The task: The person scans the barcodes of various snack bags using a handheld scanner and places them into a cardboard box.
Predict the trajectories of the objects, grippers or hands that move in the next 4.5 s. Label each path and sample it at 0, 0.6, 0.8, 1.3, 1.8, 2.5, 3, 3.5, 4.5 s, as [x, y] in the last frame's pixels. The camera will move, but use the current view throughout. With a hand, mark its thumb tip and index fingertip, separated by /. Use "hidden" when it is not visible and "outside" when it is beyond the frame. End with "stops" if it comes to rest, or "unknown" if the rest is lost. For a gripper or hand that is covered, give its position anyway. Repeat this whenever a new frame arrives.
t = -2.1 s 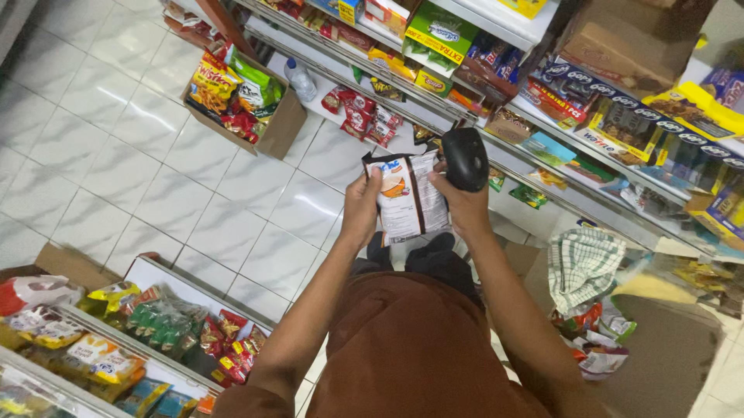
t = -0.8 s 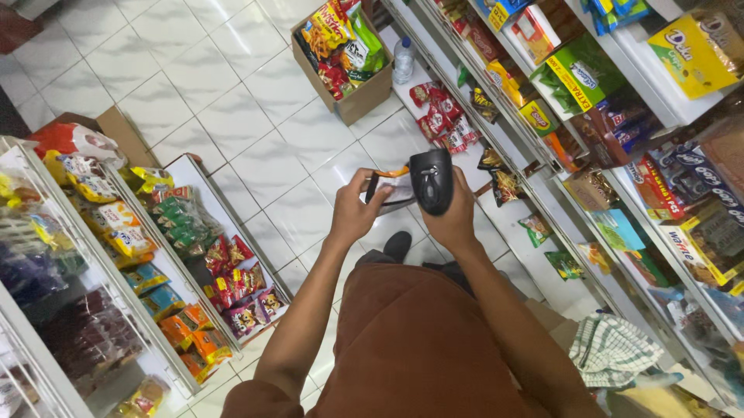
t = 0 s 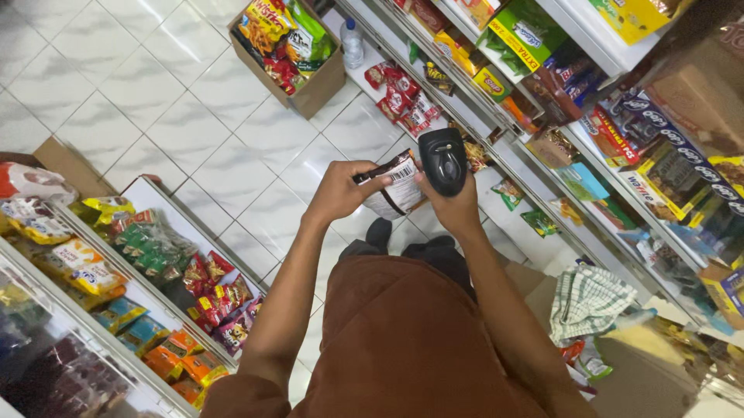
black handheld barcode scanner: [443, 161] [444, 168] [445, 171] [442, 202] [438, 212] [441, 216] [441, 218] [442, 218] [523, 220]
dark brown Tic Tac snack bag: [396, 182] [403, 190] [405, 194] [409, 182] [413, 181] [415, 182] [417, 181] [419, 182] [508, 177]
left hand: [389, 182]/[387, 177] [398, 190]/[401, 178] [401, 190]/[401, 185] [401, 171]/[403, 177] [407, 170]/[408, 176] [409, 171]/[410, 178] [411, 172]/[410, 180] [412, 174]/[412, 182] [483, 210]/[488, 201]
right hand: [418, 178]/[427, 166] [423, 186]/[438, 172] [424, 186]/[441, 171] [425, 218]/[435, 202] [424, 230]/[434, 212] [427, 234]/[436, 215] [427, 236]/[436, 218] [429, 236]/[437, 220] [510, 219]/[508, 208]

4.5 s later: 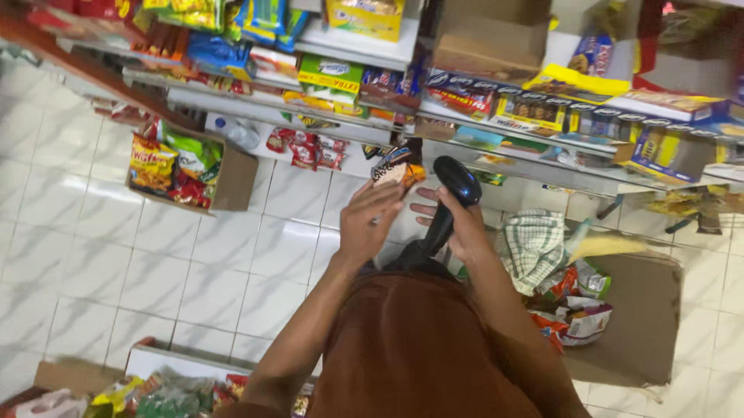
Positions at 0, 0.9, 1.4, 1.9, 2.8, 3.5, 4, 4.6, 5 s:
black handheld barcode scanner: [456, 186] [696, 133] outside hidden outside [644, 271] [530, 306] [535, 289] [531, 296]
dark brown Tic Tac snack bag: [398, 170] [653, 85] hidden hidden hidden hidden hidden hidden hidden
red Tic Tac snack bag: [549, 330] [549, 330] [549, 330] [549, 330] [549, 330] [549, 330] [549, 330] [549, 330] [573, 324]
left hand: [401, 206]/[402, 194] [610, 126]/[639, 87] outside unknown
right hand: [442, 192]/[439, 181] [624, 137]/[667, 110] outside unknown

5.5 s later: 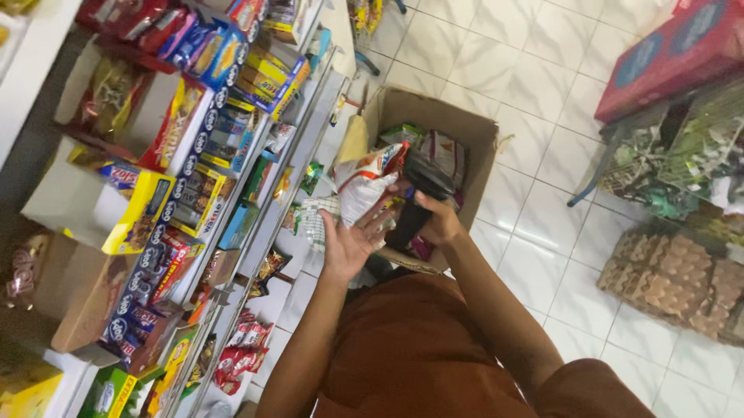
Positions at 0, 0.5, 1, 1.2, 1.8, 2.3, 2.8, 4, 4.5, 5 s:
black handheld barcode scanner: [424, 182] [399, 169] [370, 161] [361, 163] [363, 161] [366, 170] [356, 220] [361, 225] [361, 225] [346, 169]
red Tic Tac snack bag: [369, 183] [339, 187] [334, 209] [323, 212] [303, 205] [292, 199] [282, 199] [285, 203] [284, 205] [292, 177]
left hand: [326, 211]/[367, 199] [327, 203]/[325, 190] [330, 223]/[312, 208] [327, 216]/[311, 200] [330, 229]/[301, 202] [336, 233]/[284, 192] [333, 232]/[281, 189] [333, 232]/[284, 193] [334, 234]/[286, 196] [328, 223]/[306, 201]
right hand: [419, 196]/[403, 178] [379, 189]/[382, 165] [355, 191]/[357, 174] [349, 197]/[349, 169] [349, 182]/[350, 174] [344, 200]/[350, 183] [362, 247]/[358, 234] [364, 254]/[363, 241] [363, 254]/[362, 239] [327, 203]/[329, 180]

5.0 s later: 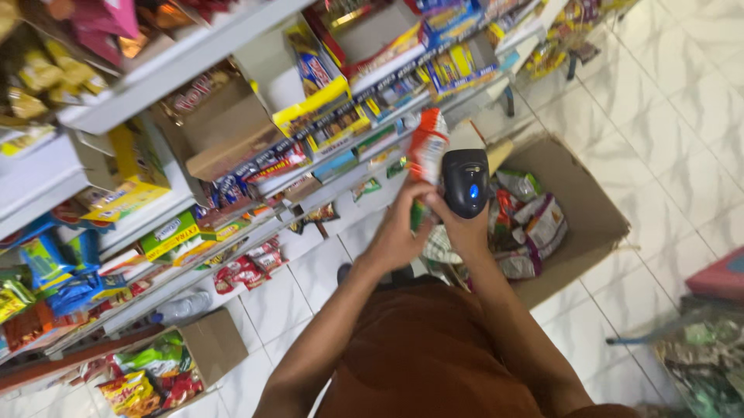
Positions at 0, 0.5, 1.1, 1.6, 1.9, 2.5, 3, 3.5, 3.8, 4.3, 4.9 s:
black handheld barcode scanner: [465, 182] [492, 119] outside hidden hidden outside [540, 177] [497, 259] [476, 250] [470, 227] [512, 213]
red Tic Tac snack bag: [427, 159] [407, 156] outside hidden hidden hidden hidden hidden hidden hidden hidden
left hand: [429, 214]/[427, 185] [377, 179]/[371, 148] outside unknown
right hand: [430, 197]/[443, 181] [450, 153]/[467, 108] outside unknown

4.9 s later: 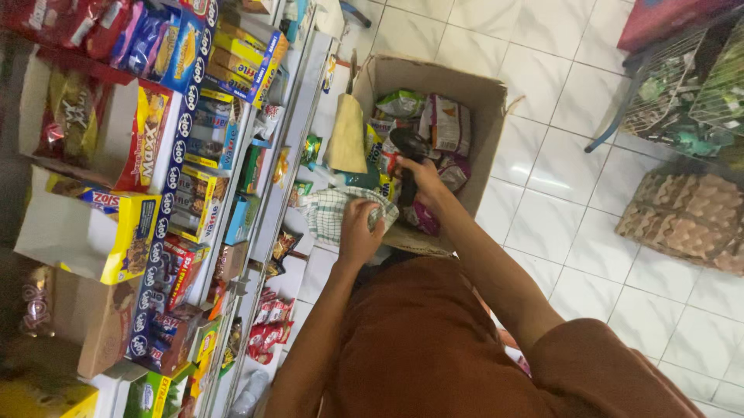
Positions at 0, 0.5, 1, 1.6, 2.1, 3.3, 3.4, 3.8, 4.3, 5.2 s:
black handheld barcode scanner: [409, 146] [392, 225] [415, 185] [438, 182] [472, 184] [443, 163] [445, 162] [441, 153] [411, 188] [390, 231]
red Tic Tac snack bag: [392, 153] [355, 172] [368, 192] [404, 158] [427, 196] [392, 202] [393, 204] [384, 200] [331, 181] [318, 172]
left hand: [382, 221]/[376, 206] [349, 190]/[365, 180] [382, 206]/[379, 192] [379, 187]/[403, 179] [411, 199]/[414, 174] [394, 233]/[373, 182] [393, 239]/[373, 184] [382, 227]/[366, 185] [346, 207]/[313, 180] [338, 199]/[297, 176]
right hand: [399, 159]/[399, 158] [398, 255]/[388, 227] [400, 214]/[402, 200] [410, 202]/[426, 188] [447, 204]/[449, 181] [412, 183]/[420, 173] [414, 184]/[423, 166] [416, 177]/[422, 159] [396, 219]/[397, 201] [386, 262]/[384, 237]

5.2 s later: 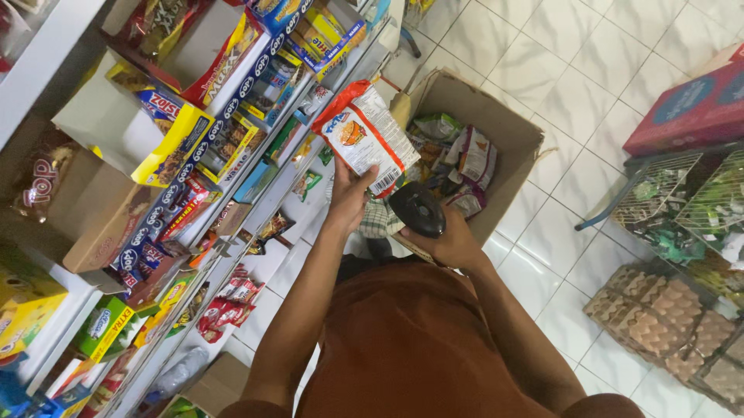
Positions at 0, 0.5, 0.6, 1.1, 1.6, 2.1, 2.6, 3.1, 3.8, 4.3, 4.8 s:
black handheld barcode scanner: [416, 209] [417, 211] [417, 211] [417, 209] [394, 160] [323, 125] outside hidden hidden hidden [450, 125]
red Tic Tac snack bag: [366, 139] [366, 140] [366, 140] [361, 144] [338, 142] [211, 180] hidden hidden hidden hidden hidden
left hand: [377, 168]/[345, 138] [377, 170]/[347, 141] [377, 169]/[348, 138] [373, 174]/[344, 144] [333, 196]/[321, 158] [228, 233]/[204, 202] outside unknown
right hand: [403, 235]/[408, 213] [405, 237]/[410, 215] [406, 235]/[409, 213] [405, 235]/[409, 209] [363, 192]/[376, 163] [299, 173]/[298, 124] outside unknown

